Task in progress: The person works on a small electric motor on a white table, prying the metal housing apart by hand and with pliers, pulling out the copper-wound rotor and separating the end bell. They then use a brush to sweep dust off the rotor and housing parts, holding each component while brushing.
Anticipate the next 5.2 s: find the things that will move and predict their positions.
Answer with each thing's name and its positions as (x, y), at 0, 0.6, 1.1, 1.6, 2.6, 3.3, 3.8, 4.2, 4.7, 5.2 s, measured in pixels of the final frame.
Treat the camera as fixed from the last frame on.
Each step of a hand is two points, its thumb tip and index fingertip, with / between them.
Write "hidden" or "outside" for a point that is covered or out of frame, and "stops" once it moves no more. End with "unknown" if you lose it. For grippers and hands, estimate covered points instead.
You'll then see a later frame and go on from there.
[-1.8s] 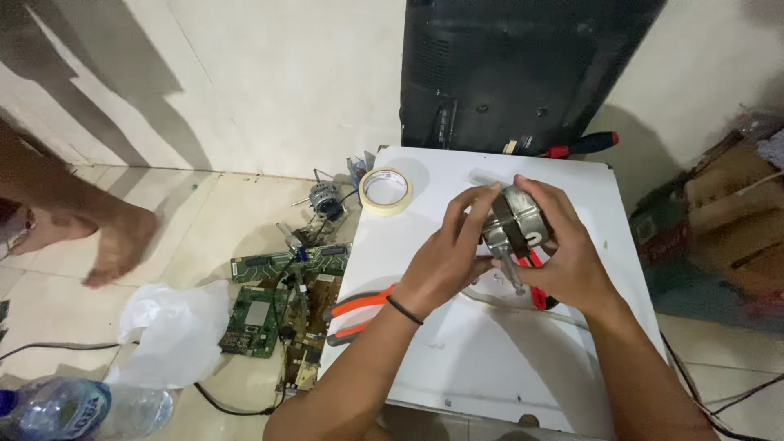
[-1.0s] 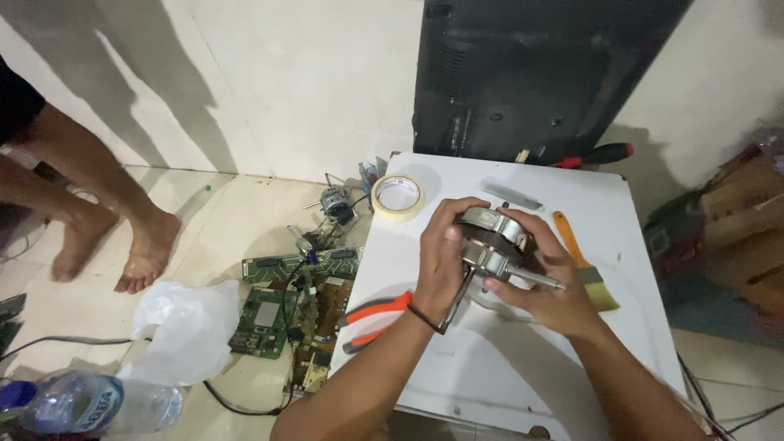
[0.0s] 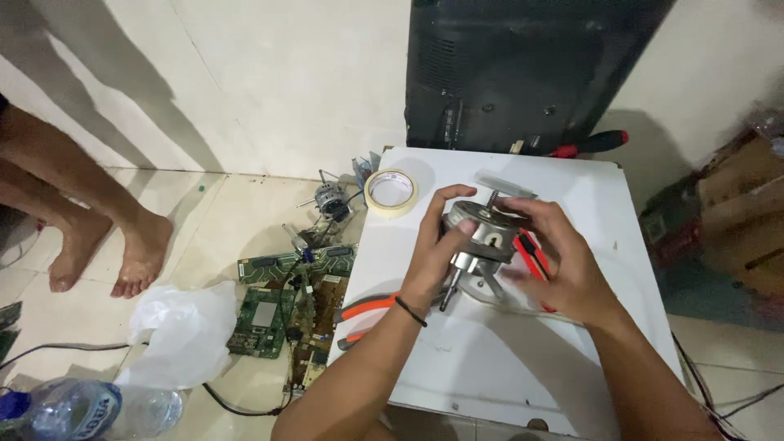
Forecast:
small metal electric motor with white cable: (480, 238) (488, 240) (486, 240) (486, 241) (462, 230) (452, 219) (457, 219) (459, 221) (463, 226) (467, 229)
left hand: (474, 224)/(471, 192) (483, 230)/(484, 200) (474, 219)/(491, 197) (470, 214)/(480, 195) (434, 195)/(457, 190) (417, 190)/(437, 186) (427, 193)/(450, 185) (433, 195)/(448, 179) (443, 203)/(455, 178) (451, 209)/(455, 181)
right hand: (499, 277)/(507, 205) (507, 256)/(500, 213) (506, 243)/(501, 209) (522, 236)/(516, 198) (494, 312)/(499, 303) (530, 270)/(535, 260) (515, 267)/(521, 255) (508, 250)/(509, 237) (501, 252)/(506, 205) (497, 243)/(503, 205)

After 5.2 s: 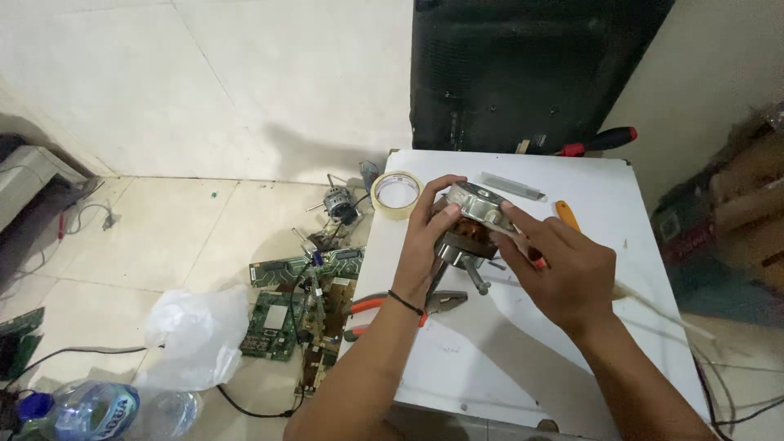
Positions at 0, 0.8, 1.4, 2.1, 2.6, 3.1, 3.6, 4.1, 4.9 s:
small metal electric motor with white cable: (470, 227) (474, 229) (471, 231) (465, 237) (467, 233) (469, 234) (465, 241) (461, 241) (479, 221)
left hand: (454, 207)/(459, 180) (462, 212)/(466, 181) (456, 206)/(471, 184) (449, 212)/(475, 196) (451, 208)/(464, 187) (465, 222)/(471, 194) (441, 200)/(470, 208) (429, 199)/(464, 205) (507, 257)/(482, 186)
right hand: (500, 240)/(506, 202) (507, 235)/(515, 203) (500, 241)/(495, 217) (489, 268)/(495, 226) (478, 280)/(487, 206) (486, 283)/(493, 208) (478, 282)/(490, 215) (473, 285)/(481, 211) (499, 290)/(509, 202)

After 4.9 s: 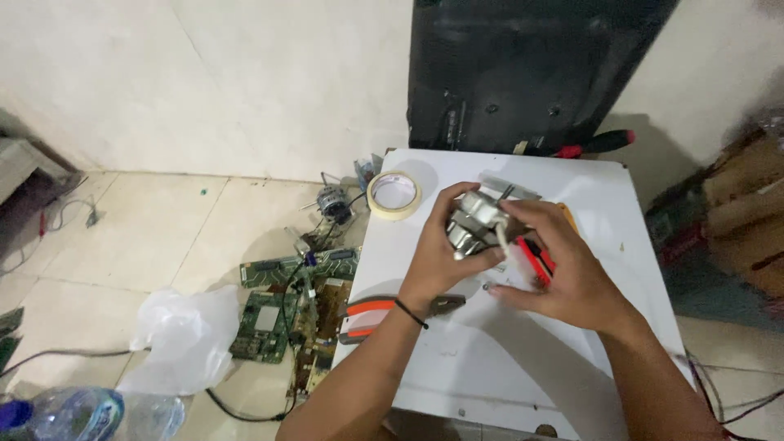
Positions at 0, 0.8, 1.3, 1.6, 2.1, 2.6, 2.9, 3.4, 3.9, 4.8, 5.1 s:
small metal electric motor with white cable: (475, 223) (500, 242) (501, 243) (502, 247) (505, 248) (505, 252) (503, 247) (494, 250) stops
left hand: (503, 259)/(478, 187) (518, 274)/(497, 214) (520, 277)/(490, 215) (515, 297)/(488, 218) (522, 298)/(498, 208) (520, 299)/(496, 206) (523, 293)/(492, 192) (519, 297)/(493, 187) (515, 294)/(494, 188) (511, 289)/(494, 188) (510, 290)/(495, 188)
right hand: (494, 292)/(505, 204) (536, 229)/(506, 209) (534, 226)/(506, 209) (528, 229)/(506, 209) (529, 226)/(509, 209) (523, 226)/(507, 211) (517, 224)/(505, 207) (508, 230)/(497, 208) (508, 228)/(495, 209) (503, 234)/(498, 213) (503, 237)/(496, 211)

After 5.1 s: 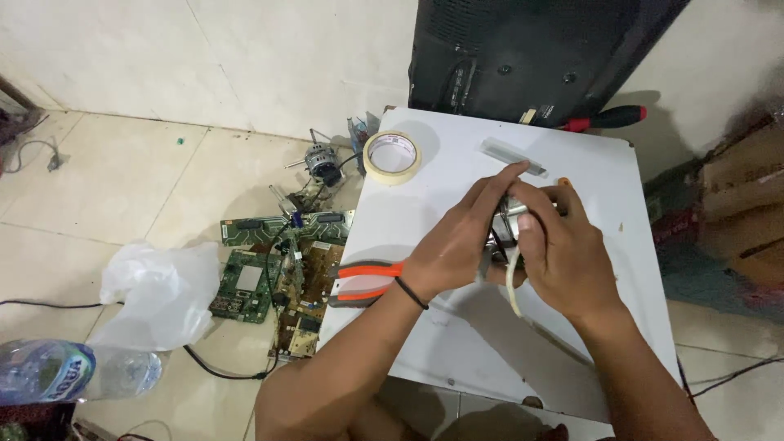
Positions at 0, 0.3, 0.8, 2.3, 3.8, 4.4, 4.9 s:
small metal electric motor with white cable: (507, 232) (506, 232) (509, 219) (523, 206) (486, 235) (498, 227) (526, 207)
left hand: (524, 273)/(524, 161) (524, 277)/(522, 161) (529, 262)/(515, 161) (540, 271)/(520, 154) (448, 216)/(490, 193) (460, 195)/(502, 191) (507, 239)/(524, 163)
right hand: (525, 216)/(517, 187) (524, 215)/(516, 186) (531, 238)/(514, 190) (528, 254)/(554, 173) (496, 274)/(519, 203) (495, 265)/(518, 195) (517, 248)/(555, 178)

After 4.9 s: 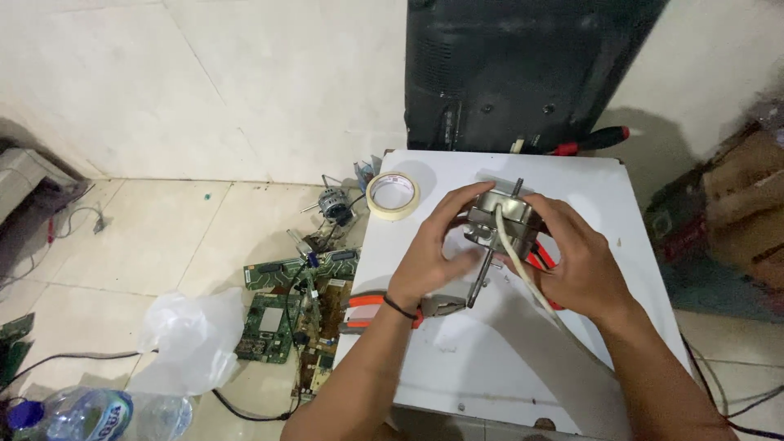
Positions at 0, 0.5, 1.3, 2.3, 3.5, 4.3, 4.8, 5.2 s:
small metal electric motor with white cable: (501, 224) (484, 230) (463, 219) (455, 220) stops
power strip with plugs and cord: hidden hidden (686, 373) (686, 373) (686, 373) (732, 387) (711, 385) (711, 385)
left hand: (485, 255)/(491, 186) (501, 263)/(488, 202) (475, 244)/(461, 194) (466, 239)/(458, 192) (471, 239)/(462, 189) (472, 241)/(464, 190) (464, 238)/(449, 187) (468, 245)/(457, 194)
right hand: (502, 263)/(524, 195) (492, 270)/(505, 206) (503, 240)/(518, 230) (505, 245)/(506, 240) (679, 435)/(694, 429) (726, 432)/outside outside unknown

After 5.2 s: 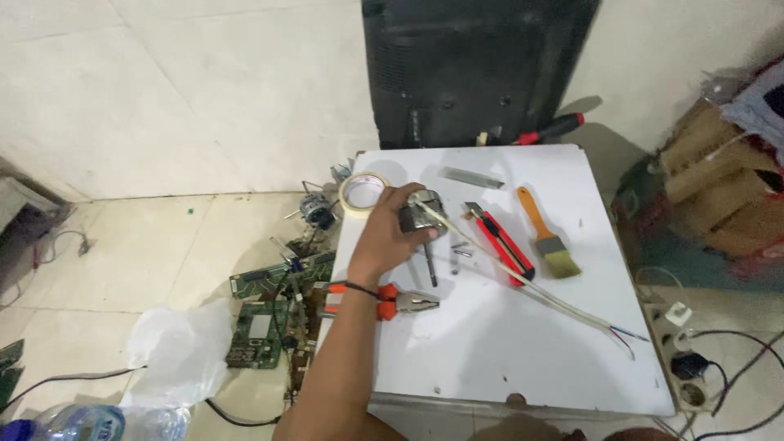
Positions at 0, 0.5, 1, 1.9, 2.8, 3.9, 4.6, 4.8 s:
small metal electric motor with white cable: (420, 213) (425, 214) (416, 214) (418, 221) (433, 232) (424, 224) stops
small metal screw: (463, 252) (463, 252) (460, 245) (447, 228) hidden (452, 217) stops
left hand: (435, 235)/(421, 189) (438, 235)/(423, 186) (432, 239)/(415, 190) (436, 248)/(417, 196) (446, 259)/(440, 199) (440, 237)/(425, 195) (448, 245)/(440, 199) (446, 245)/(439, 196)

